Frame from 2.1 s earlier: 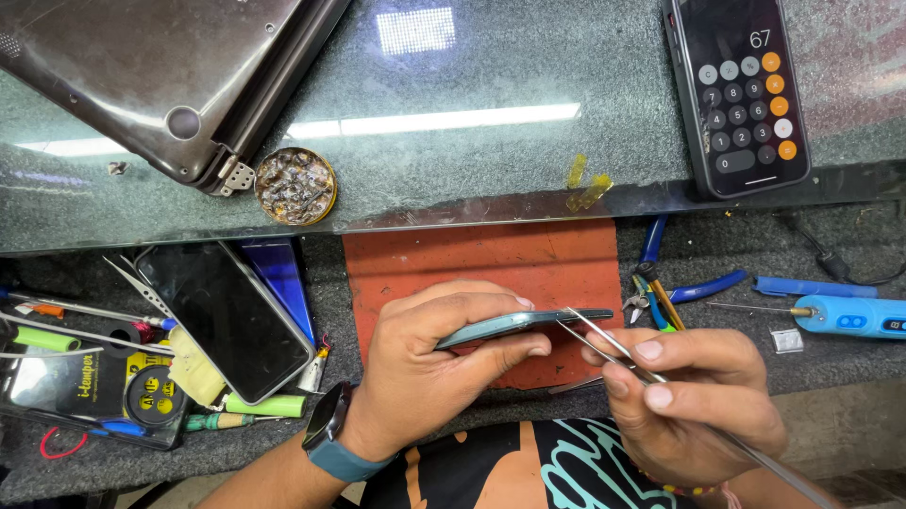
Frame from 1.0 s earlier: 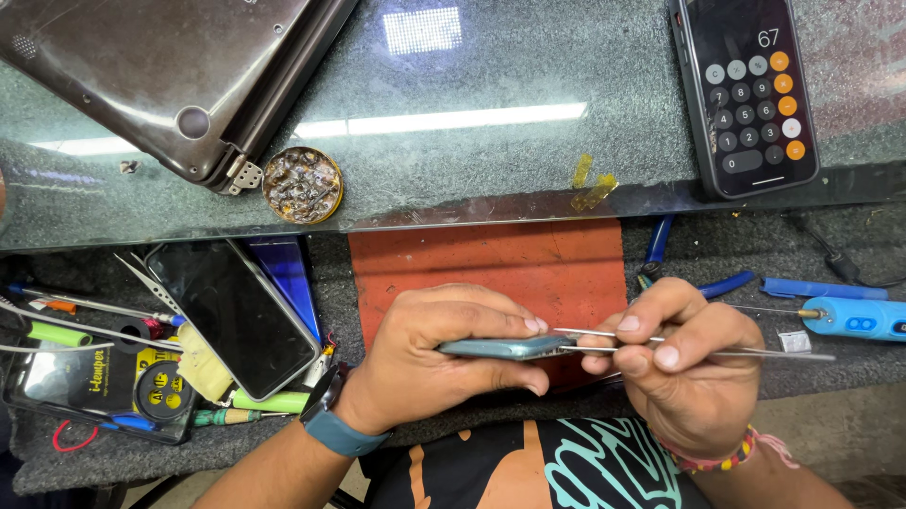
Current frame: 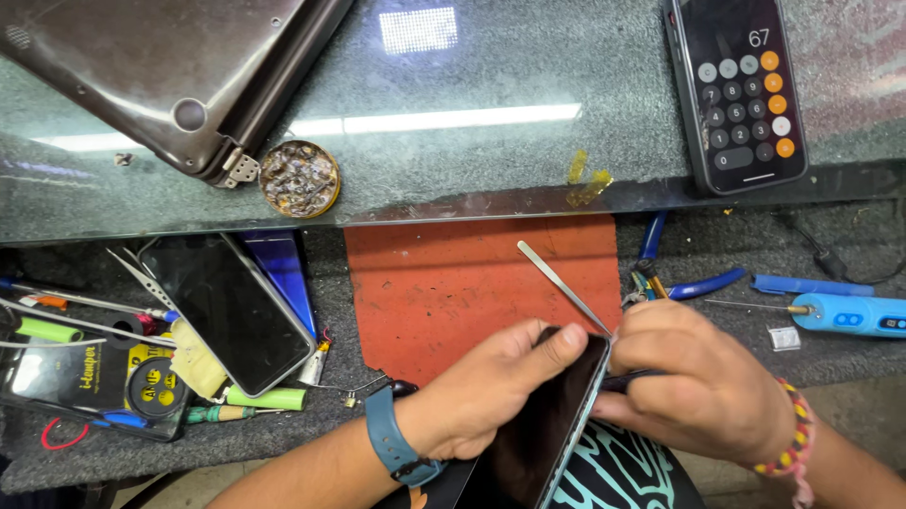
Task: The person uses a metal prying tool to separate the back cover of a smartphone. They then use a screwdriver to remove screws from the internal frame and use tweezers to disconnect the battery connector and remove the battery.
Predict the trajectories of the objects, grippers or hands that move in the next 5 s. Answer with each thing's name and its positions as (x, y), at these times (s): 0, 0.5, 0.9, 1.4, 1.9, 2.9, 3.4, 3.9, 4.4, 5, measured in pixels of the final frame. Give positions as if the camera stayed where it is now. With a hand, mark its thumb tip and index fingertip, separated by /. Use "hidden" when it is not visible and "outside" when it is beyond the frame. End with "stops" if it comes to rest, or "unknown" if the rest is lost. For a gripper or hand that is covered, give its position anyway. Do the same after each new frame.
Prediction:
smartphone body with battery: (541, 421) (542, 420) (533, 309) (526, 320) (530, 328) (536, 353) (537, 340) (533, 340) (535, 328) (536, 339)
teal phone back cover: (578, 421) (582, 420) (536, 301) (529, 311) (533, 321) (539, 346) (540, 334) (533, 332) (550, 307) (563, 325)
long metal tweezers: (563, 287) (563, 287) (569, 280) (779, 313) (748, 316) (752, 331) (632, 394) (740, 334) (745, 409) (613, 325)
left hand: (576, 328)/(592, 357) (575, 330)/(588, 350) (557, 329)/(534, 304) (548, 333)/(530, 306) (550, 346)/(548, 303) (556, 363)/(560, 320) (555, 354)/(555, 314) (569, 376)/(540, 298) (568, 362)/(492, 223) (579, 417)/(533, 220)
right hand: (590, 410)/(640, 392) (600, 385)/(627, 375) (600, 314)/(586, 271) (712, 314)/(765, 296) (659, 309)/(683, 303) (647, 344)/(678, 319) (587, 376)/(623, 382) (650, 329)/(682, 307) (644, 379)/(663, 340) (613, 321)/(625, 280)

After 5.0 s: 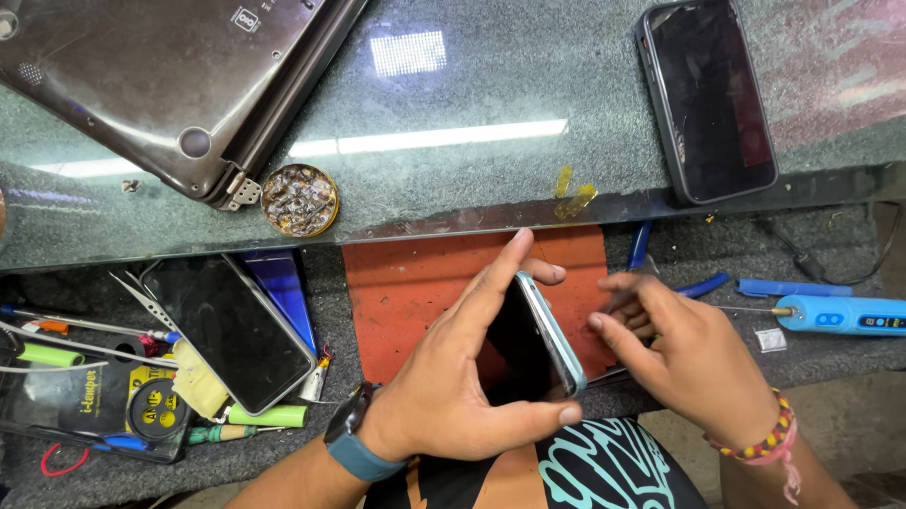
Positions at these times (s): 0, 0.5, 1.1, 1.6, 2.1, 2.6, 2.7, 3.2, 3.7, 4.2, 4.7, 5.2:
smartphone body with battery: (527, 346) (548, 383) (551, 356) (559, 332) (550, 316) (553, 316) (554, 317) (561, 320) (563, 322) (558, 320) stops
teal phone back cover: (552, 332) (586, 383) (575, 350) (575, 323) (564, 306) (567, 308) (568, 308) (574, 315) (575, 319) (570, 313) stops
long metal tweezers: (600, 331) (519, 281) (521, 276) (763, 268) (739, 331) (734, 311) (733, 292) (712, 270) (714, 275) (718, 292) (717, 287) (707, 284)
left hand: (570, 422)/(521, 233) (557, 482)/(583, 317) (583, 405)/(527, 312) (560, 361)/(550, 311) (528, 348)/(530, 294) (526, 342)/(532, 298) (518, 343)/(533, 297) (519, 353)/(534, 310) (522, 355)/(536, 315) (514, 348)/(532, 305) stops
right hand: (601, 328)/(612, 288) (576, 399)/(634, 377) (540, 310)/(540, 276) (704, 284)/(703, 268) (648, 320)/(681, 293) (640, 314)/(665, 289) (642, 310)/(664, 285) (633, 312)/(639, 289) (643, 319)/(654, 296) (639, 313)/(667, 295) (639, 312)/(663, 294) (626, 316)/(637, 294)

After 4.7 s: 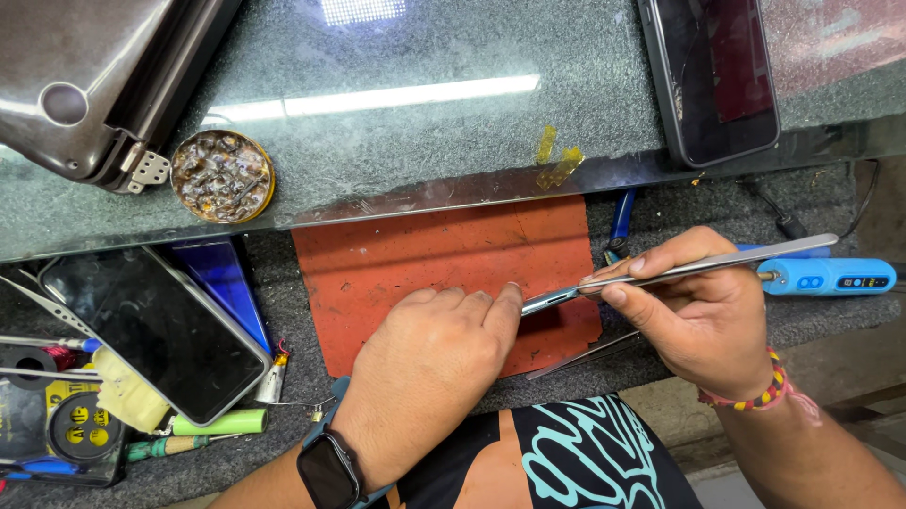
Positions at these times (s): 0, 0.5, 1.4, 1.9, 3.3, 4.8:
smartphone body with battery: (535, 308) (531, 305) (525, 295) (538, 305) (519, 299) (388, 222)
teal phone back cover: (548, 298) (543, 296) (538, 286) (540, 279) (547, 328) (674, 250)
long metal tweezers: (708, 263) (696, 260) (643, 374) (646, 350) (605, 204) (605, 204)
left hand: (489, 339)/(508, 292) (487, 337)/(505, 287) (480, 332)/(499, 275) (484, 342)/(503, 283) (519, 352)/(531, 244) (298, 237)/(357, 173)
right hand: (620, 292)/(646, 271) (607, 296)/(618, 273) (570, 312)/(579, 311) (568, 306)/(576, 304) (571, 346)/(594, 274) (541, 297)/(542, 238)

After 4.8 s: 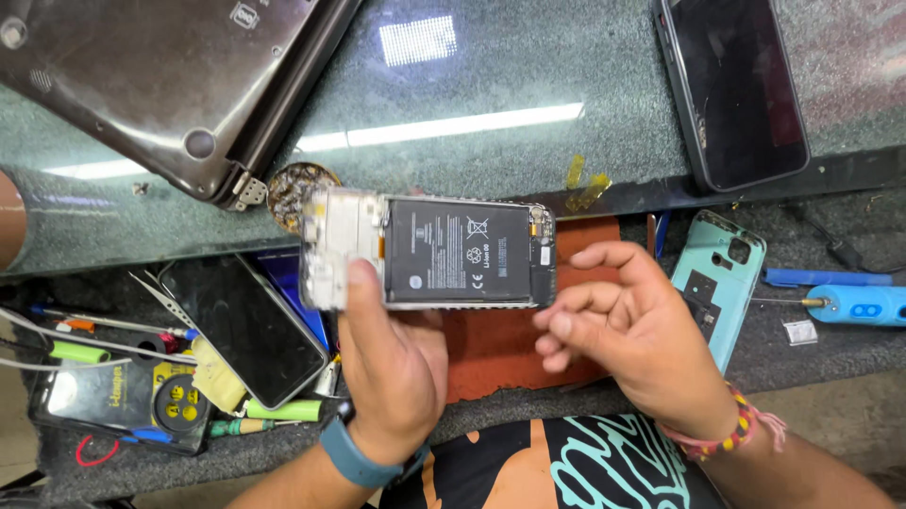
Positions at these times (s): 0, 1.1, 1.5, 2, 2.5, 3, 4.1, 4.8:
smartphone body with battery: (428, 252) (458, 186) (458, 186) (458, 186) (462, 194) (457, 193) stops
small black plastic inner cover: (544, 271) (564, 192) (564, 192) (564, 192) (567, 204) (564, 203) (578, 277) (578, 277)
left hand: (354, 265)/(403, 209) (450, 440)/(446, 411) (439, 437)/(423, 412) (497, 353)/(488, 314) (537, 253)/(507, 145) (531, 251)/(501, 148) (533, 249)/(500, 161) (530, 250)/(499, 166)
right hand: (569, 321)/(573, 265) (656, 406)/(681, 396) (700, 353)/(721, 339) (620, 337)/(665, 255) (557, 275)/(579, 186) (564, 262)/(569, 170) (614, 367)/(613, 331) (734, 366)/(601, 332)

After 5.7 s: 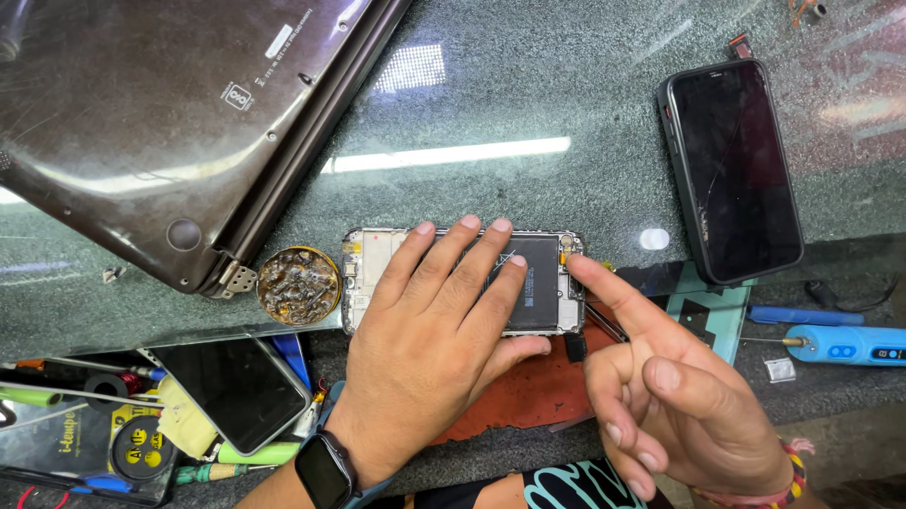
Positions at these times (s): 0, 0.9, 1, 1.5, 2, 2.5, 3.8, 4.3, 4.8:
small circuit board: (572, 276) (572, 276) (572, 276) (572, 276) (572, 276) (575, 280) (534, 315) (515, 317) (496, 319)
right hand: (658, 358)/(576, 273) (590, 373)/(575, 265) (581, 377)/(569, 266) (637, 352)/(583, 257) (690, 298)/(587, 263) (574, 322)/(581, 238) (557, 323)/(567, 297) (545, 330)/(558, 298) (512, 344)/(519, 323)

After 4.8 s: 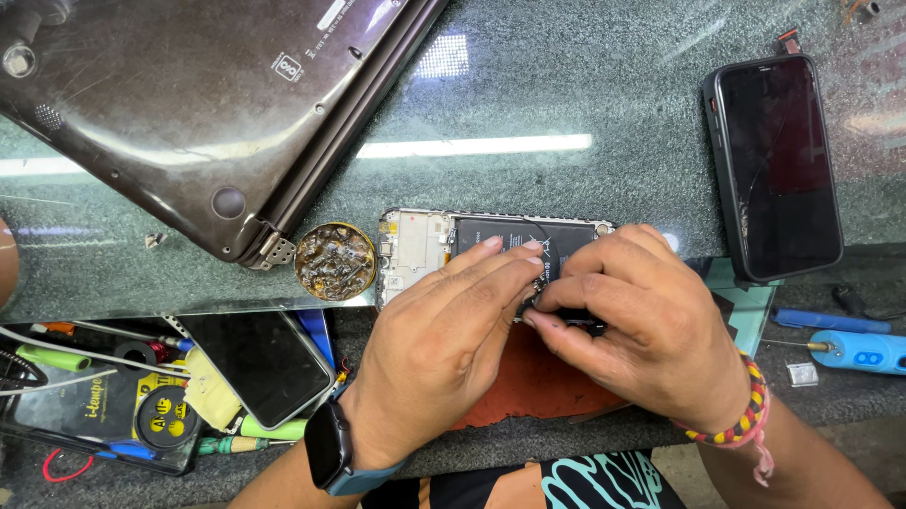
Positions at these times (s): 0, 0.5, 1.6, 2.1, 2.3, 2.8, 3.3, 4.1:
teal phone back cover: (743, 308) (743, 308) (743, 308) (743, 308) (743, 308) (743, 308) (798, 309) (785, 307)
small circuit board: (534, 293) (535, 283) (543, 278) (548, 275) (556, 260) (555, 260) (567, 274) (562, 291)
left hand: (520, 294)/(531, 260) (513, 294)/(524, 264) (516, 294)/(523, 268) (533, 297)/(533, 275) (525, 297)/(541, 271) (522, 303)/(537, 281) stops
right hand: (540, 324)/(551, 302) (547, 306)/(560, 279) (561, 297)/(576, 276) (565, 286)/(563, 263) (568, 299)/(569, 267) (716, 373)/(757, 311) (701, 361)/(722, 319) (714, 374)/(715, 330)

